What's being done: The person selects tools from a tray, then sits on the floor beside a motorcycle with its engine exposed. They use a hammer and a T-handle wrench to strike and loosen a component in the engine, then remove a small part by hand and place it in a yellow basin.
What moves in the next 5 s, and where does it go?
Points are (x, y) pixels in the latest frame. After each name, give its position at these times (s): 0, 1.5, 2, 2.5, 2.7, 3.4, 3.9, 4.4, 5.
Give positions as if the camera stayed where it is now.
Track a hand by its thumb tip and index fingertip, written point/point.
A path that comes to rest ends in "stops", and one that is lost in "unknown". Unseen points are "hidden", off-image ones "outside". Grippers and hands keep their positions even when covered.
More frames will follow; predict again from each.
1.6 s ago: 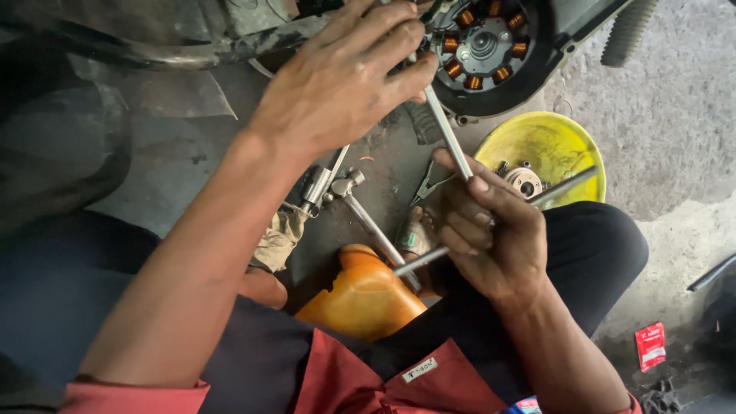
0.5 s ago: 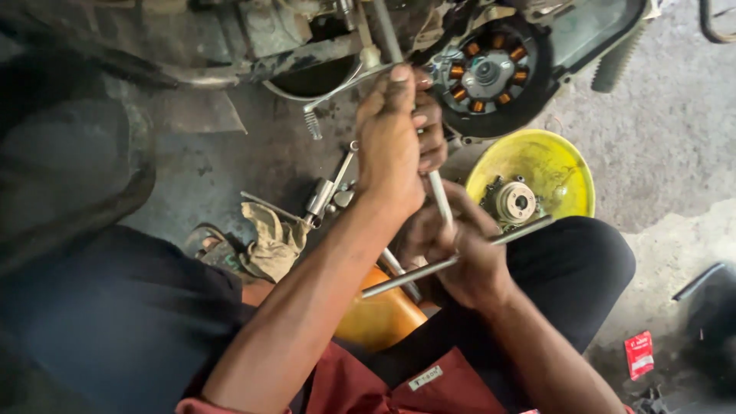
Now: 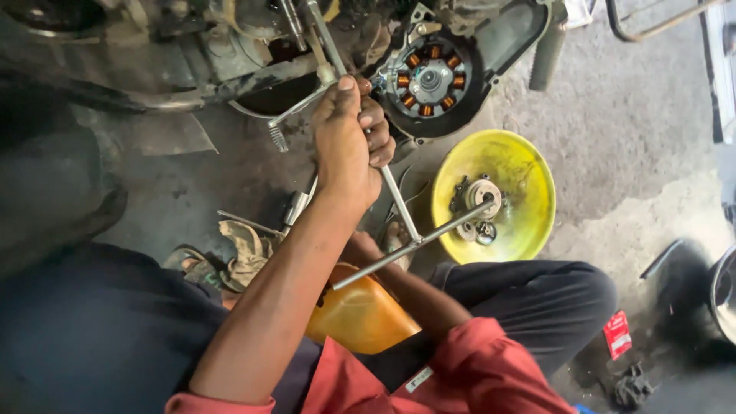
T-handle socket wrench: (374, 144) (356, 141) (357, 137) (360, 140) (356, 139) (358, 140) (364, 128) (373, 126) (374, 127)
metal ball-peen hammer: hidden (436, 288) (438, 265) (450, 297) (426, 274) (428, 296) (387, 231) (385, 215) (385, 215)
left hand: (346, 78)/(363, 88) (324, 72)/(349, 83) (321, 69)/(350, 75) (319, 69)/(348, 75) (316, 69)/(343, 73) (319, 65)/(347, 69) (333, 65)/(360, 70) (340, 60)/(365, 74) (345, 71)/(368, 80)
right hand: (338, 249)/(352, 238) (420, 293)/(421, 265) (424, 280)/(429, 262) (421, 305)/(432, 292) (423, 290)/(428, 272) (412, 304)/(403, 277) (347, 234)/(339, 222) (433, 201)/(395, 184) (406, 211)/(410, 161)

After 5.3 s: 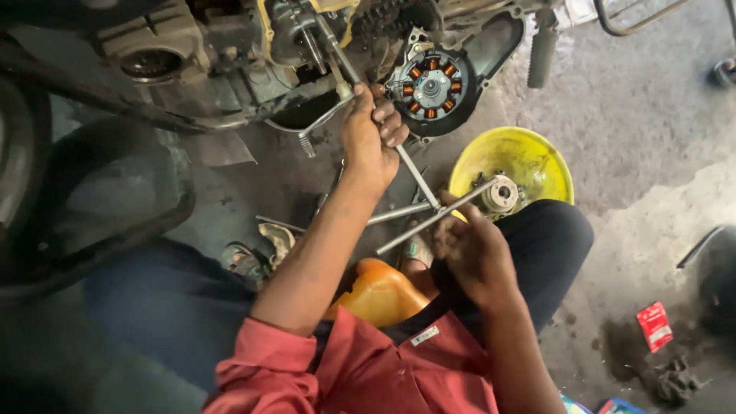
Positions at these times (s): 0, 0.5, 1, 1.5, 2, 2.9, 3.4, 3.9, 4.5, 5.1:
T-handle socket wrench: (385, 129) (374, 130) (375, 133) (376, 132) (365, 175) (347, 159) (343, 156) (345, 158) (341, 150) (342, 149)
metal ball-peen hammer: (397, 213) (397, 213) (397, 213) (397, 213) (397, 213) (397, 213) (397, 213) (397, 213) (404, 209) (456, 232)
left hand: (359, 84)/(378, 92) (406, 167)/(411, 176) (398, 155)/(404, 161) (390, 140)/(394, 144) (373, 176)/(378, 185) (350, 144)/(356, 154) (343, 133)/(348, 143) (339, 123)/(342, 134) (337, 123)/(342, 137) (339, 117)/(346, 129)
right hand: (470, 215)/(457, 201) (398, 247)/(397, 221) (428, 250)/(420, 232) (407, 245)/(421, 212) (395, 237)/(386, 226) (378, 203)/(360, 198) (377, 200)/(358, 205) (409, 232)/(414, 239) (373, 226)/(371, 215) (437, 277)/(440, 247)

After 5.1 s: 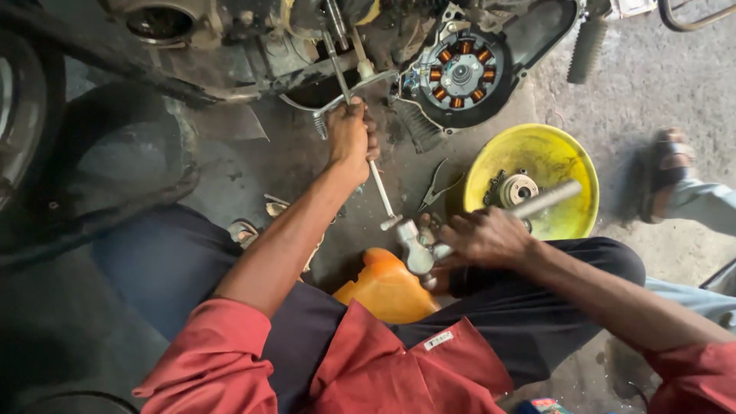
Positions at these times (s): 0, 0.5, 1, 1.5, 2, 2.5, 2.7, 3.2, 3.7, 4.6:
metal ball-peen hammer: (474, 233) (482, 269) (467, 229) (451, 212) (410, 210) stops
left hand: (358, 98)/(364, 112) (358, 98)/(365, 114) (358, 92)/(365, 109) (357, 95)/(365, 114) (357, 97)/(365, 115) (356, 102)/(363, 121) (357, 99)/(365, 119) (369, 133)/(372, 139) (379, 131)/(381, 133) (377, 122)/(374, 126)
right hand: (446, 277)/(452, 246) (444, 298)/(436, 264) (432, 274)/(428, 237) (419, 213)/(422, 209) (389, 185)/(392, 179) (402, 209)/(377, 204) (389, 191)/(379, 193) (382, 210)/(382, 186) (383, 247)/(373, 251) (409, 240)/(386, 222)

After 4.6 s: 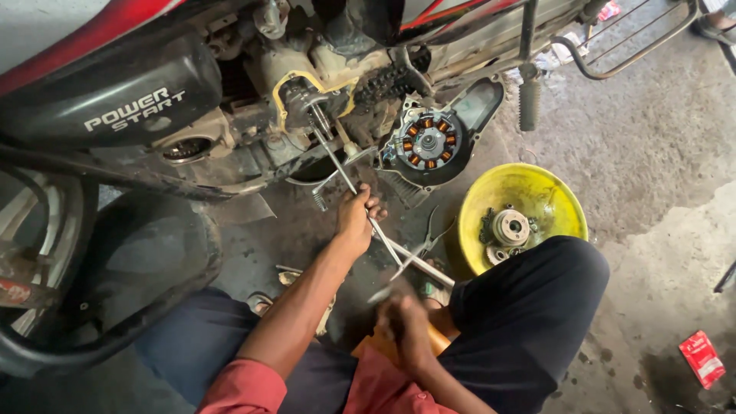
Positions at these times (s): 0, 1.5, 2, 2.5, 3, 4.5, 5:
T-handle socket wrench: (358, 197) (350, 201) (349, 197) (366, 225) (368, 245) (340, 272) (343, 272)
left hand: (367, 187)/(365, 191) (341, 176)/(349, 185) (344, 177)/(348, 175) (352, 176)/(355, 169) (358, 202)/(367, 206) (336, 246)/(347, 259) (341, 246)/(351, 258)
right hand: (412, 290)/(389, 275) (415, 281)/(402, 282) (337, 158)/(338, 144) (320, 122)/(326, 119) (334, 136)/(334, 137) (334, 87)/(331, 88) (338, 85)/(332, 92)

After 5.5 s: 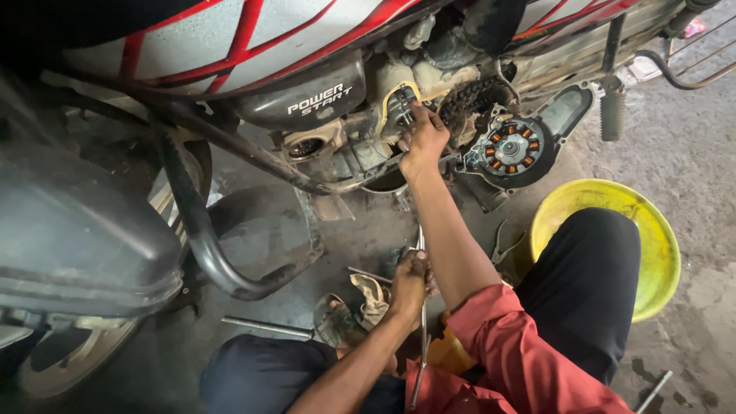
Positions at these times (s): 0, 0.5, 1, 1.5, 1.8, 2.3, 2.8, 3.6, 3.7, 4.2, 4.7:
T-handle socket wrench: (422, 287) (422, 294) (421, 294) (423, 295) (423, 298) stops
left hand: (423, 252)/(430, 265) (424, 251)/(433, 265) (424, 255)/(434, 264) (427, 254)/(434, 268) (427, 256)/(436, 268) (430, 259)/(442, 256) (431, 257)/(443, 253) (432, 257)/(440, 270) (434, 257)/(441, 271) (437, 261)/(442, 276) (438, 261)/(444, 275)

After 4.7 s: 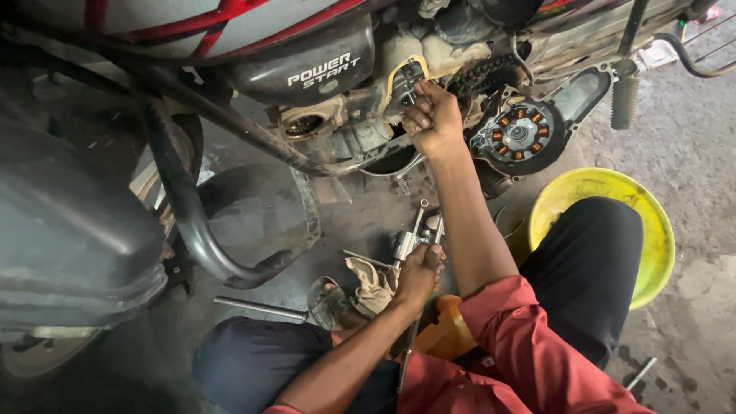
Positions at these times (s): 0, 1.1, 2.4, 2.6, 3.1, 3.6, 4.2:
T-handle socket wrench: (424, 290) (394, 281) (333, 257) stops
left hand: (437, 247)/(442, 261) (400, 250)/(403, 263) (377, 208)/(371, 206) (385, 136)/(385, 139) (379, 79)/(385, 84) (369, 86)/(379, 93) (373, 85)/(384, 90)
right hand: (425, 82)/(423, 89) (423, 83)/(424, 90) (483, 263)/(478, 246) (482, 261)/(473, 243) (488, 247)/(483, 230) (480, 254)/(480, 238) (487, 252)/(480, 228)

